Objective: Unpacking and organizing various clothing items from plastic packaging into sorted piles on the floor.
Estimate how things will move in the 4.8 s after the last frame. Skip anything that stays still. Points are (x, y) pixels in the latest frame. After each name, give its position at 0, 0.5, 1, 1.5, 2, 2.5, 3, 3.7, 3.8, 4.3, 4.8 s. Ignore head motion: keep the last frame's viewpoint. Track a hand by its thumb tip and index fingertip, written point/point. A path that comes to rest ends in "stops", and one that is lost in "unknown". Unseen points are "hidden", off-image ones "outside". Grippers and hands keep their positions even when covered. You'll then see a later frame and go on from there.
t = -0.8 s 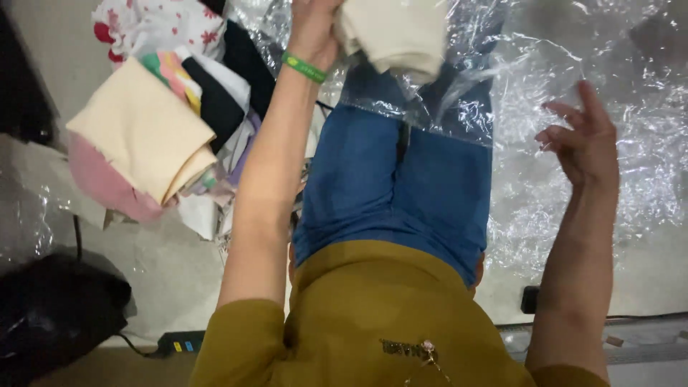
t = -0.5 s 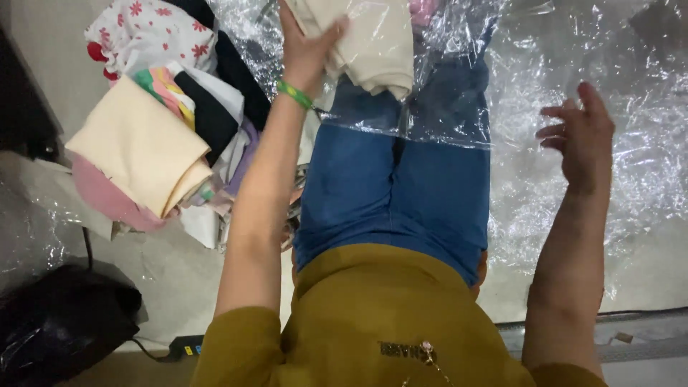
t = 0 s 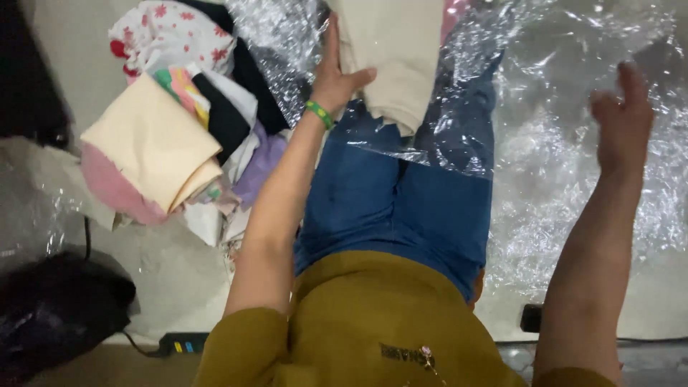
folded cream garment: (393, 59) (380, 51) (181, 116) (127, 120) stops
empty clear plastic bag: (495, 95) (488, 89) (499, 140) (567, 169) (582, 170) hidden hidden hidden hidden hidden hidden
pink garment in clear plastic bag: (456, 15) (456, 15) (456, 15) (456, 15) (456, 15) (409, 3) (421, 56) (456, 123) (476, 121) (472, 107) (519, 21)
left hand: (374, 79)/(335, 16) (380, 69)/(346, 7) (200, 118)/(158, 77) (126, 148)/(84, 121) (338, 44)/(332, 9) (359, 24)/(355, 9) (387, 114)/(378, 92) (303, 45)/(351, 43) (322, 61)/(335, 32) (294, 37)/(281, 20) (208, 25)/(196, 12)
right hand: (595, 101)/(624, 70) (593, 126)/(600, 100) (591, 151)/(595, 130) (562, 205)/(595, 202) (495, 128)/(531, 108) (493, 92)/(496, 80) (433, 82)/(434, 72) (494, 132)/(488, 134) (501, 126)/(495, 119) (496, 115)/(497, 111) (579, 62)/(597, 27)

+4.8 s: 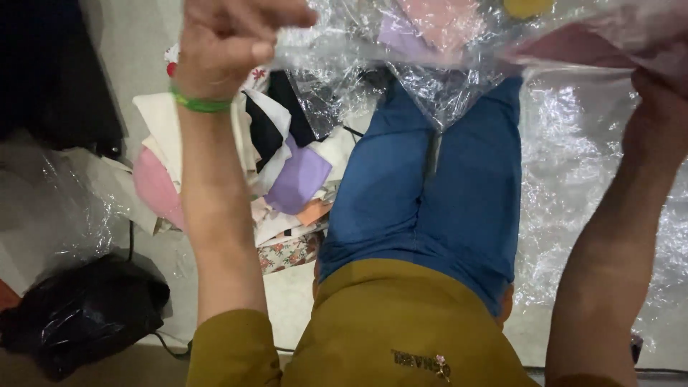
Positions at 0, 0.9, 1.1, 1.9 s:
pink garment in clear plastic bag: (570, 45) (499, 108) (501, 109) (527, 93)
left hand: (277, 55)/(270, 45) (352, 103)/(337, 100) (356, 97)/(327, 70) (340, 91)/(337, 41)
right hand: (631, 82)/(651, 47) (529, 128)/(524, 117) (527, 128)/(524, 117) (558, 106)/(554, 90)

